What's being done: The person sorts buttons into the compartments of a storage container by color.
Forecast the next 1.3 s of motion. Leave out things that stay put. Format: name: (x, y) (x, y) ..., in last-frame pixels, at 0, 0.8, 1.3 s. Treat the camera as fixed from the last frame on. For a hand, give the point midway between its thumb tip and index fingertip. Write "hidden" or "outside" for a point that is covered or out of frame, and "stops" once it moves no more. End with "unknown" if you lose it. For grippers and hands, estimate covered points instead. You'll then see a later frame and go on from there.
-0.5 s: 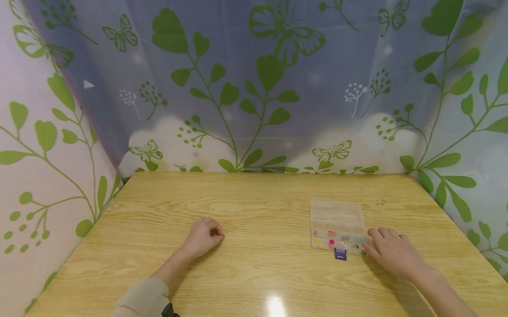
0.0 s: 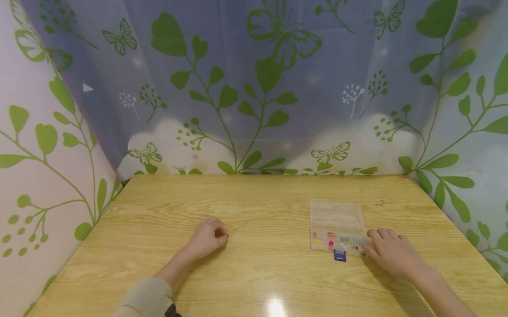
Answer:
small dark red button: (229, 235) (258, 223) (282, 221)
left hand: (229, 233) (256, 220) (277, 219)

